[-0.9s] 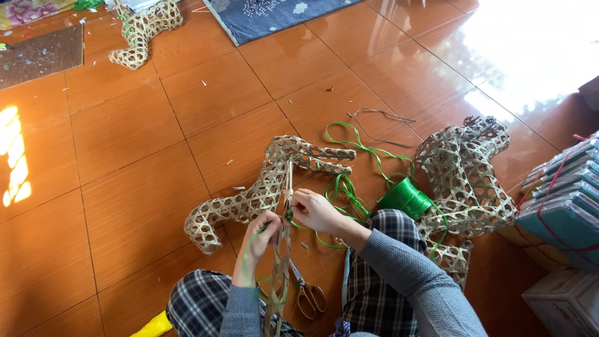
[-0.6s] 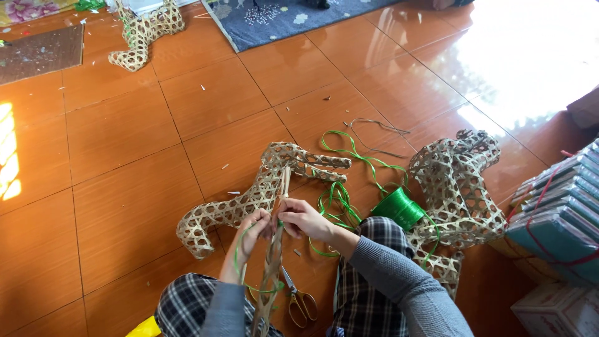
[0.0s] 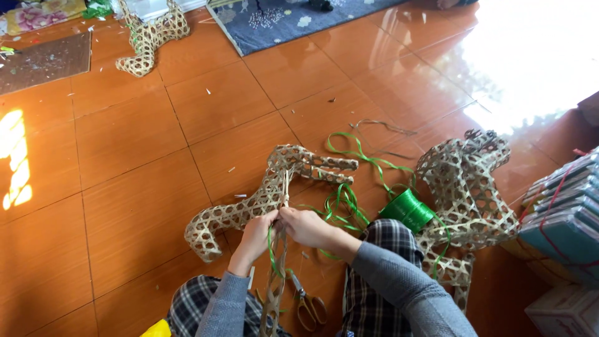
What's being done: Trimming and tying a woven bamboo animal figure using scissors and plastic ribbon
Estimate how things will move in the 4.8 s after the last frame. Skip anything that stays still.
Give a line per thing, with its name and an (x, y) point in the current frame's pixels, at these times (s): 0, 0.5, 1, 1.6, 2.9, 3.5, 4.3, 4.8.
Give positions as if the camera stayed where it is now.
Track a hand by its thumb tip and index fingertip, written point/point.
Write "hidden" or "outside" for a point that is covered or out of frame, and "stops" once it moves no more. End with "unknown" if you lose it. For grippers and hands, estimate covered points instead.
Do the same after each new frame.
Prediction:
long narrow woven bamboo piece: (277, 262) (274, 259) (278, 256) (274, 260) (272, 267) (276, 274) (257, 272) (195, 188)
scissors with yellow handles: (307, 304) (307, 304) (307, 304) (307, 304) (307, 304) (307, 304) (307, 304) (293, 288)
short length of green plastic ribbon: (271, 243) (297, 228) (321, 225) (326, 216) (310, 227) (314, 229) (276, 214) (211, 147)
left hand: (282, 222)/(284, 224) (283, 222)/(282, 218) (280, 219)/(279, 222) (275, 215)/(278, 214) (273, 229)/(271, 224) (273, 237)/(270, 240) (265, 200)/(269, 207) (210, 124)/(203, 125)
right hand: (287, 227)/(286, 220) (278, 221)/(281, 220) (286, 199)/(280, 211) (276, 223)/(273, 219) (274, 221)/(274, 219) (287, 216)/(281, 201) (287, 223)/(284, 217) (296, 293)/(297, 293)

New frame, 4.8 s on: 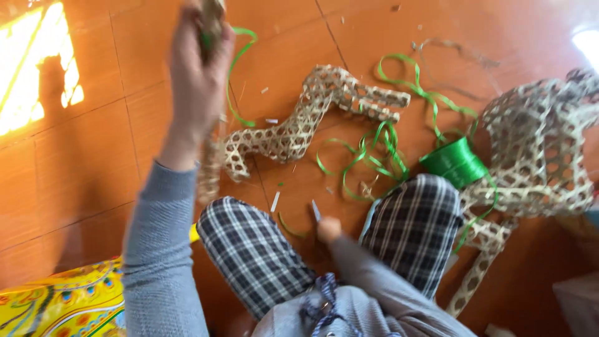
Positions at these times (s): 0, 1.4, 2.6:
long narrow woven bamboo piece: (214, 117) (294, 181) (310, 161)
scissors with yellow handles: (319, 218) (314, 207) (324, 225)
short length of green plastic ribbon: (234, 66) (314, 162) hidden
left hand: (232, 31)/(224, 33) (307, 174)/(310, 172) (307, 155)/(302, 122)
right hand: (321, 222)/(322, 222) (317, 211)/(306, 201) (305, 155)/(309, 146)

